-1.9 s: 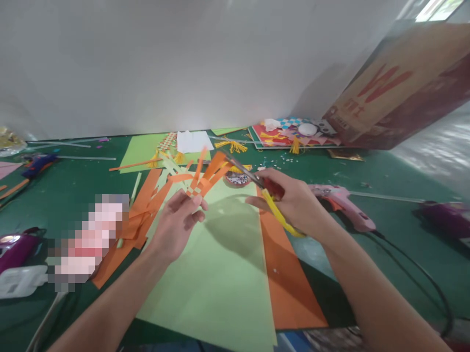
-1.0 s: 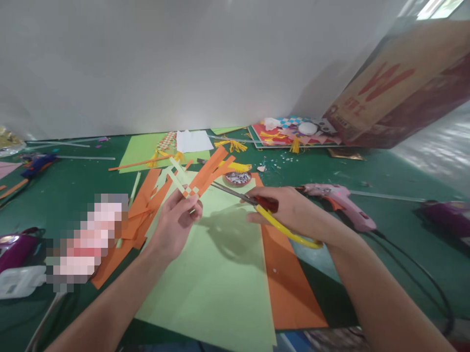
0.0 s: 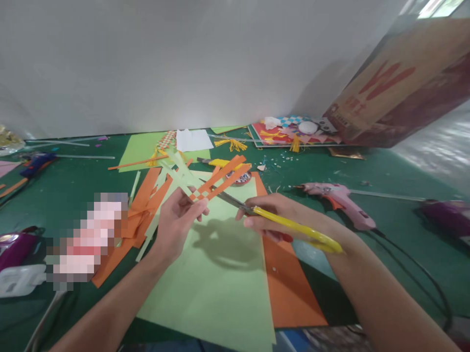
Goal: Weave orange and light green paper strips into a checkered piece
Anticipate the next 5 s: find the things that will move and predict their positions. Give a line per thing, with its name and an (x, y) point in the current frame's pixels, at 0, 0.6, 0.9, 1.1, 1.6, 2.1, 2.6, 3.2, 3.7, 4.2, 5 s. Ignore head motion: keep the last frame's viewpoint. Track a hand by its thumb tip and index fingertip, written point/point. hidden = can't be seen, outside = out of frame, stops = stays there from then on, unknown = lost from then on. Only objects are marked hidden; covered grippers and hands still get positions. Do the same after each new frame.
scissors with yellow and red handles: (257, 211) (251, 216) (245, 218) (243, 220) (247, 221) (246, 222) (245, 223) (242, 221) (263, 183) (260, 188) (268, 188)
woven orange and green paper piece: (197, 194) (197, 196) (196, 195) (194, 196) (194, 197) (195, 197) (195, 197) (193, 197) (193, 198) (223, 214) (224, 212)
left hand: (206, 198)/(199, 196) (208, 199)/(205, 214) (205, 199)/(204, 210) (204, 198)/(198, 214) (203, 201)/(197, 216) (202, 202)/(196, 213) (204, 202)/(198, 214) (201, 202)/(199, 214) (205, 197)/(198, 202) (218, 205)/(220, 210) (216, 197)/(232, 221)
right hand: (240, 224)/(241, 226) (233, 225)/(233, 228) (224, 230)/(233, 233) (219, 233)/(232, 233) (227, 235)/(230, 235) (225, 235)/(235, 238) (223, 230)/(242, 239) (221, 231)/(236, 237) (252, 180)/(246, 187) (232, 203)/(235, 191) (238, 201)/(246, 184)

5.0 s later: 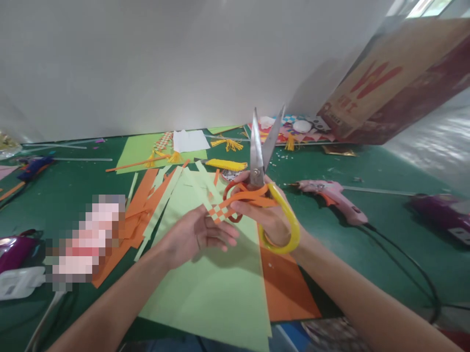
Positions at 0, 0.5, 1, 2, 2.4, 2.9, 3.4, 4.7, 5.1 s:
scissors with yellow and red handles: (261, 186) (277, 176) (258, 185) (271, 189) (248, 211) (248, 215) (248, 215) (259, 188) (253, 186)
woven orange and green paper piece: (219, 210) (220, 210) (209, 199) (171, 187) (180, 190) (196, 196) (195, 196) (191, 193) (216, 207)
large light green paper sheet: (211, 263) (211, 263) (211, 263) (211, 263) (211, 263) (211, 263) (211, 263) (211, 263) (177, 255)
left hand: (211, 196)/(228, 219) (222, 208)/(218, 203) (212, 202)/(203, 205) (185, 188)/(185, 199) (190, 190)/(190, 200) (204, 199)/(205, 205) (204, 199)/(205, 205) (202, 196)/(202, 202) (225, 212)/(226, 223)
right hand: (232, 199)/(240, 182) (244, 187)/(254, 171) (234, 195)/(243, 183) (249, 196)/(262, 191) (231, 221)/(246, 216) (228, 230)/(247, 227) (228, 227)/(241, 223) (241, 191)/(247, 197) (236, 200)/(237, 192)

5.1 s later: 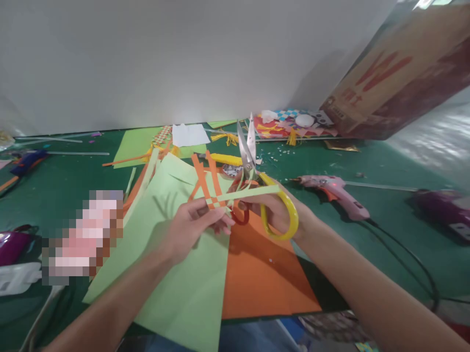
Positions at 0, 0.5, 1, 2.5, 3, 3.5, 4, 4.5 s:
scissors with yellow and red handles: (255, 180) (261, 179) (264, 174) (269, 162) (269, 186) (270, 203) (261, 203) (261, 203)
woven orange and green paper piece: (216, 201) (220, 202) (179, 178) (220, 200) (197, 184) (190, 184) (203, 190) (204, 190)
large light green paper sheet: (175, 251) (174, 252) (190, 264) (204, 254) stops
left hand: (225, 207)/(226, 218) (230, 210)/(230, 223) (195, 182)/(192, 189) (225, 194)/(223, 222) (207, 187)/(196, 192) (200, 185)/(195, 193) (214, 195)/(203, 206) (213, 196)/(206, 204)
right hand: (236, 194)/(238, 187) (239, 193)/(244, 185) (247, 170)/(251, 168) (235, 185)/(244, 168) unknown

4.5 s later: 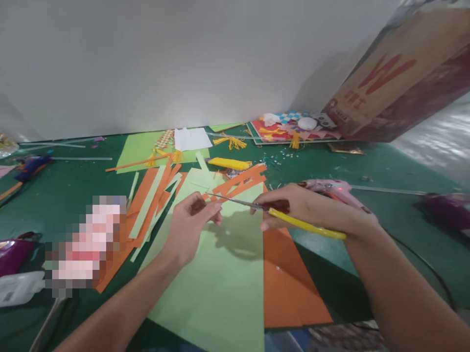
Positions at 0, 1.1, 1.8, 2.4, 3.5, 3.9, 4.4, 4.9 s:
scissors with yellow and red handles: (269, 210) (277, 201) (259, 186) (264, 182) (282, 175) (264, 188) (280, 179) (267, 204)
woven orange and green paper piece: (210, 197) (208, 191) (230, 203) (227, 203) (222, 200) (236, 208) (226, 209) (207, 202)
left hand: (220, 203)/(212, 211) (215, 196)/(203, 204) (235, 211)/(233, 220) (231, 207)/(231, 217) (222, 197)/(215, 205) (234, 202)/(227, 210) (228, 199)/(217, 212) (209, 189)/(208, 199)
right hand: (251, 227)/(273, 221) (264, 219)/(264, 211) (243, 205)/(239, 188) (245, 196)/(249, 184) (255, 183)/(262, 177) (241, 203)/(246, 191) (251, 189)/(264, 184) (248, 215)/(267, 214)

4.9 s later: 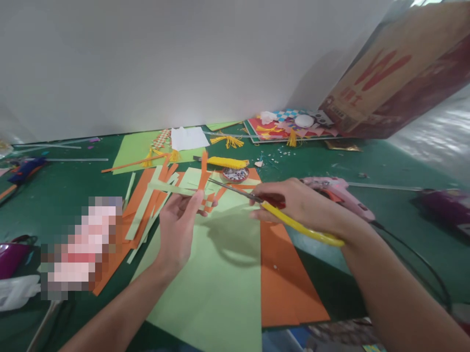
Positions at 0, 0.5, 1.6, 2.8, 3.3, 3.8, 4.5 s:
scissors with yellow and red handles: (263, 203) (261, 207) (256, 211) (264, 183) (261, 188) (286, 187) (266, 213)
woven orange and green paper piece: (203, 202) (203, 201) (214, 203) (225, 213) (234, 216) (212, 206) (215, 206)
left hand: (204, 190)/(204, 200) (202, 189)/(200, 199) (213, 196)/(214, 201) (233, 212)/(219, 220) (240, 216)/(236, 220) (220, 203)/(215, 209) (224, 204)/(222, 216)
right hand: (244, 215)/(263, 214) (245, 219)/(264, 218) (236, 224)/(251, 223) (245, 202)/(245, 187) (232, 202)/(242, 191) (264, 199)/(274, 192) (250, 230)/(265, 224)

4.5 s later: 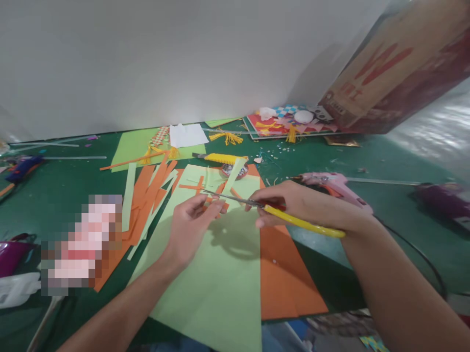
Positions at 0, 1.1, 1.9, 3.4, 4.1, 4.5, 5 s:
scissors with yellow and red handles: (265, 207) (263, 207) (264, 207) (261, 235) stops
woven orange and green paper piece: (214, 201) (215, 200) (215, 200) (172, 175) (140, 164) (135, 168) (136, 165)
orange and green paper offcuts: (224, 187) (224, 187) (224, 187) (224, 187) (195, 207) (180, 245) (181, 224)
left hand: (223, 199)/(221, 211) (223, 200)/(222, 208) (223, 199)/(220, 213) (177, 177)/(176, 180) (140, 167)/(140, 172) (132, 168)/(134, 174) (133, 168)/(135, 174)
right hand: (249, 225)/(264, 219) (245, 221)/(265, 218) (247, 221)/(268, 217) (242, 205)/(235, 196) (188, 208)/(185, 187) (175, 254)/(176, 246) (188, 212)/(172, 215)

